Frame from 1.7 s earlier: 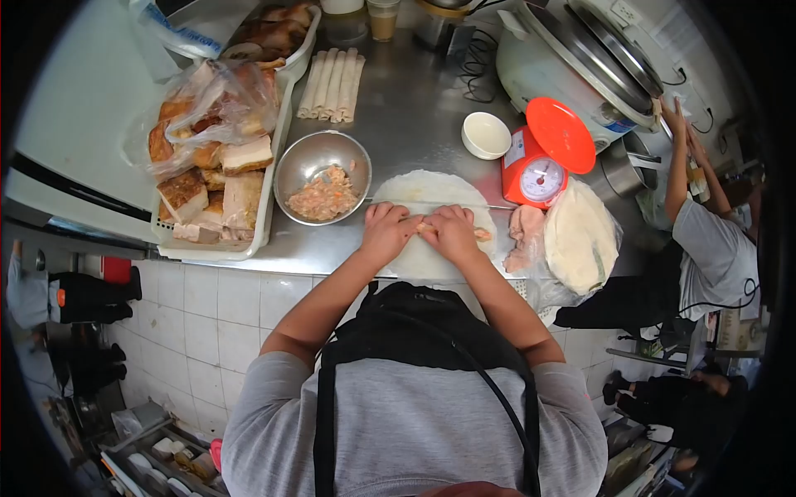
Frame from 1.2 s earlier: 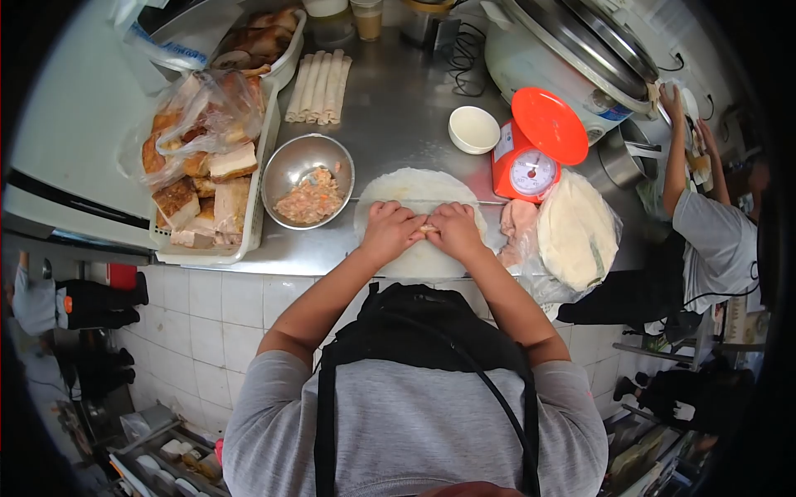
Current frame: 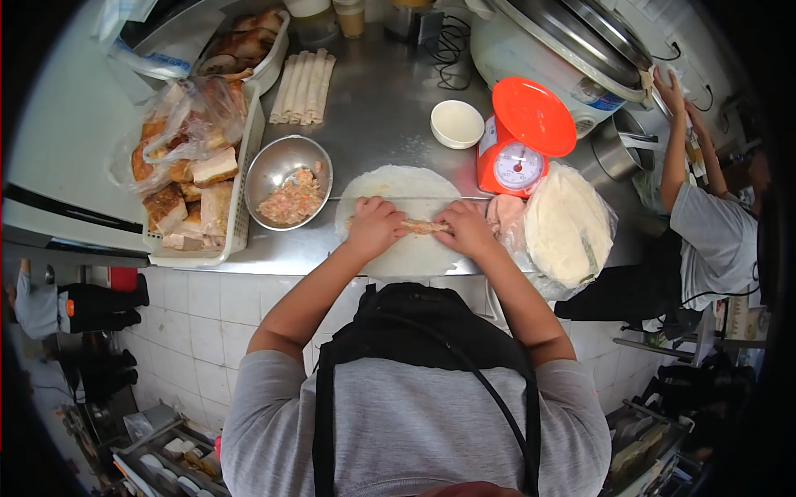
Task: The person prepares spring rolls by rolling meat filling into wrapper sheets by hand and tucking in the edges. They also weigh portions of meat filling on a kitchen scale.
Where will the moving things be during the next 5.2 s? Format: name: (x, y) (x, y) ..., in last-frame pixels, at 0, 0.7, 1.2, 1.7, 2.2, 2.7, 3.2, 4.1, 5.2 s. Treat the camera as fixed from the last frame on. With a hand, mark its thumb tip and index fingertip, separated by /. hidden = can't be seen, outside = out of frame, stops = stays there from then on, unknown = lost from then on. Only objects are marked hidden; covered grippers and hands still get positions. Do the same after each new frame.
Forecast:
spring roll wrapper with meat filling: (408, 224) (393, 223) (398, 224) (399, 225) (403, 225) (399, 245) (402, 230) (402, 233) (396, 234)
left hand: (401, 235)/(404, 220) (355, 233)/(356, 218) (365, 252)/(361, 231) (379, 261)/(359, 237) (384, 264)/(387, 254) (386, 284)/(383, 275) (386, 231)/(374, 225) (398, 220)/(388, 197) (384, 203)/(380, 183)
right hand: (438, 238)/(439, 223) (411, 231)/(412, 222) (448, 237)/(448, 219) (440, 205)/(463, 168) (418, 273)/(415, 252) (433, 285)/(429, 279) (430, 228)/(438, 219) (405, 260)/(403, 249) (366, 271)/(366, 256)

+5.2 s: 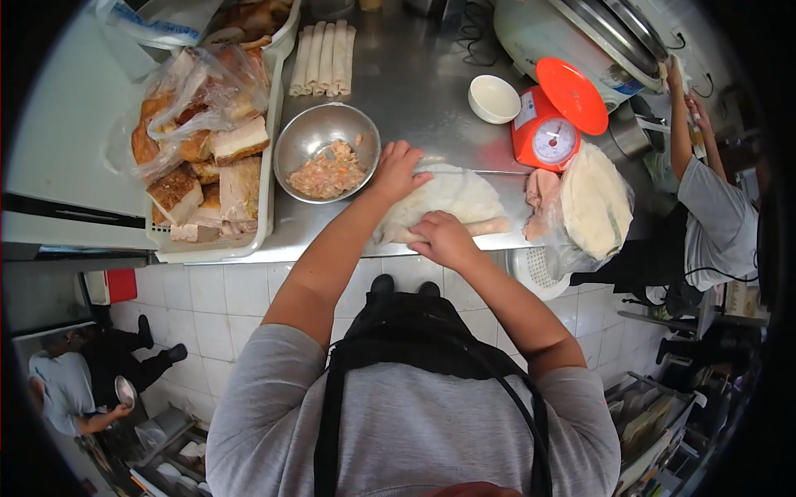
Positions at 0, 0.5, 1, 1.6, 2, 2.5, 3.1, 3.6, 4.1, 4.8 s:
left hand: (427, 178)/(421, 156) (428, 176)/(423, 156) (450, 179)/(446, 147) stops
right hand: (414, 249)/(413, 233) (393, 251)/(393, 233) (403, 252)/(403, 235) (428, 255)/(429, 235) (455, 248)/(461, 229) (474, 248)/(477, 230) (482, 245)/(485, 228) (470, 249)/(472, 234) (446, 250)/(449, 233) (416, 254)/(415, 238)

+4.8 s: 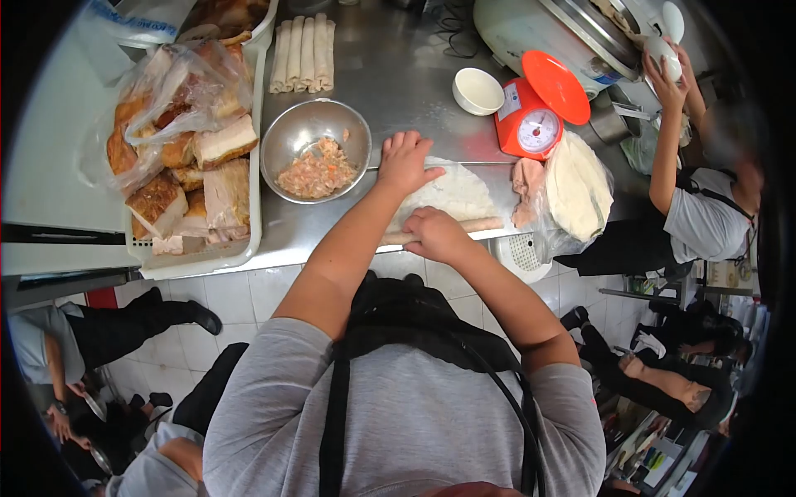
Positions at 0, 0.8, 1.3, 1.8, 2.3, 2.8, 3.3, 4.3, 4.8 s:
spring roll wrapper with meat filling: (442, 211) (435, 211) (441, 214) (438, 207) (435, 210) (442, 205) (437, 201) (437, 194) (436, 189)
left hand: (438, 172)/(430, 143) (406, 249)/(406, 232) (403, 244)/(400, 228) (399, 231)/(394, 227) (424, 235)/(429, 219) (406, 224)/(402, 216) (430, 221)/(432, 205) (402, 208)/(399, 202) (430, 205)/(434, 189)
right hand: (411, 248)/(409, 233) (443, 241)/(443, 228) (489, 230)/(489, 217) (483, 221)/(482, 207) (458, 229)/(454, 213) (485, 207)/(484, 194) (461, 218)/(456, 201) (474, 195)/(472, 185) (458, 198)/(452, 182)

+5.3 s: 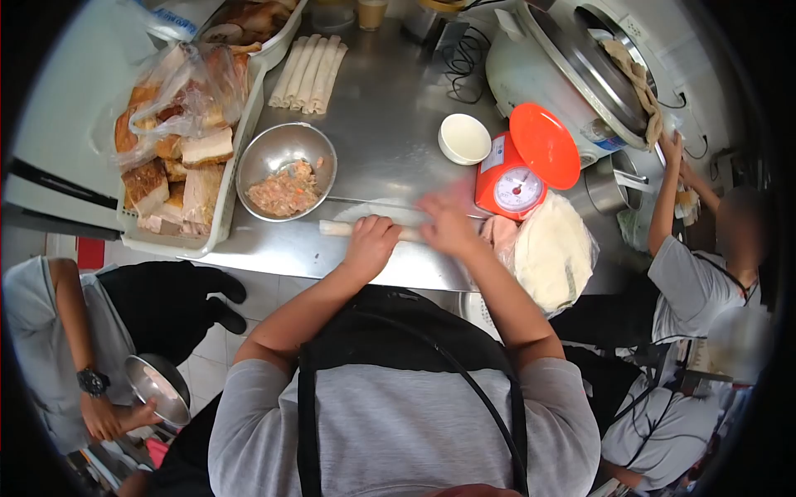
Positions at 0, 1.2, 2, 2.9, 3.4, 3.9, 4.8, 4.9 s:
spring roll wrapper with meat filling: (400, 231) (397, 233) (394, 232) (391, 233) (376, 231) (366, 232) (393, 232) (394, 234)
left hand: (394, 242)/(400, 229) (404, 241)/(401, 230) (402, 242)/(400, 228) (358, 240)/(355, 222) (348, 242)/(350, 226) (339, 244)/(333, 229) (377, 245)/(381, 229) (377, 245)/(380, 229)
right hand: (426, 227)/(420, 206) (434, 210)/(408, 210) (434, 203)/(432, 188) (430, 191)/(430, 149) (385, 238)/(370, 210) (372, 252)/(342, 220) (404, 248)/(398, 199) (420, 258)/(421, 207)

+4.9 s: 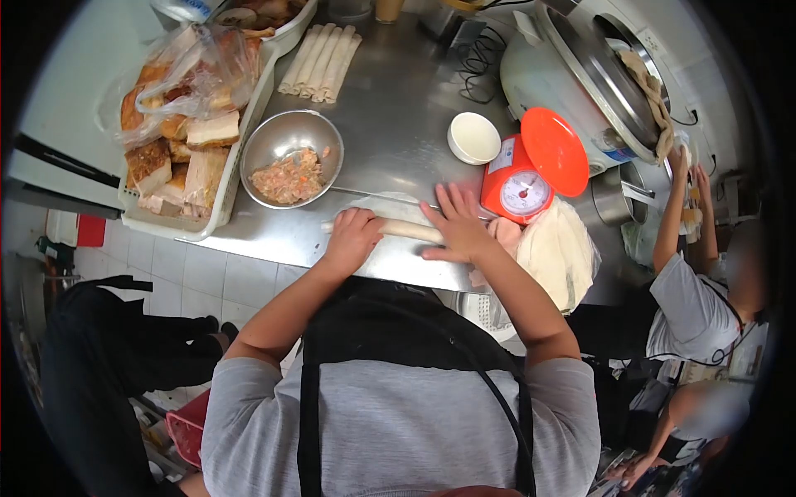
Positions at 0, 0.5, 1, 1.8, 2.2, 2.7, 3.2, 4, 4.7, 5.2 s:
spring roll wrapper with meat filling: (397, 229) (398, 221) (399, 212) (403, 194) (403, 195) (398, 197) (397, 217) (450, 215) (433, 214) (440, 219)
left hand: (378, 239)/(383, 223) (378, 222)/(376, 215) (387, 221)/(388, 210) (393, 198)/(396, 189) (392, 202)/(394, 192) (389, 199)/(389, 206) (399, 175)/(389, 168) (468, 224)/(462, 214) (443, 221)/(432, 212) (457, 217)/(448, 205)
right hand: (422, 255)/(425, 203) (419, 227)/(417, 217) (412, 216)/(412, 204) (406, 207)/(407, 195) (405, 204)/(401, 185) (404, 202)/(397, 194) (416, 224)/(405, 202) (466, 210)/(461, 199) (442, 208)/(436, 206) (456, 213)/(454, 209)

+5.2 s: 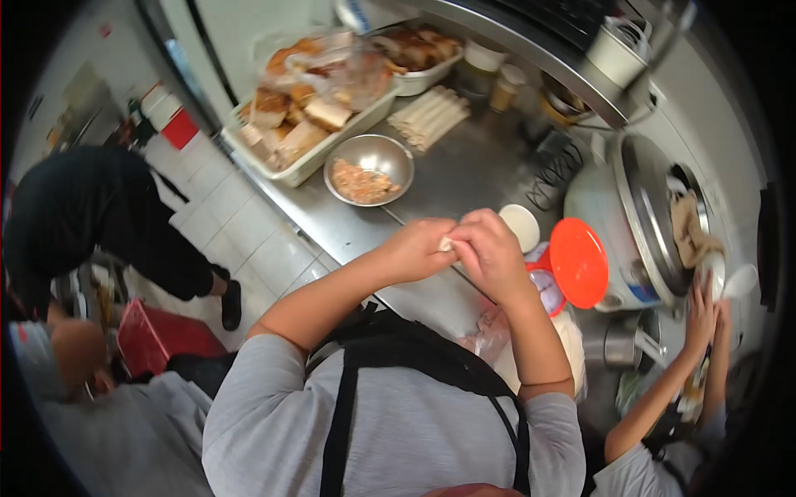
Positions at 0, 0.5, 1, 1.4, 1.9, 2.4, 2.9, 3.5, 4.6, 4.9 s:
spring roll wrapper with meat filling: (445, 245) (463, 238) (434, 232) (441, 245) (453, 244) (421, 236) (447, 260) (416, 238) (427, 213) (438, 222)
left hand: (460, 253)/(458, 242) (484, 242)/(484, 229) (457, 241)/(454, 235) (454, 251)/(455, 239) (465, 252)/(462, 241) (397, 163)/(404, 179) (366, 251)/(421, 241) (442, 248)/(451, 234) (430, 218)/(432, 207) (442, 226)/(446, 215)
right hand: (458, 244)/(457, 236) (445, 268)/(448, 241) (457, 270)/(467, 230) (429, 293)/(449, 241) (424, 291)/(449, 241) (430, 290)/(428, 269) (528, 264)/(518, 244) (433, 220)/(437, 195) (431, 216)/(435, 208) (444, 221)/(448, 215)

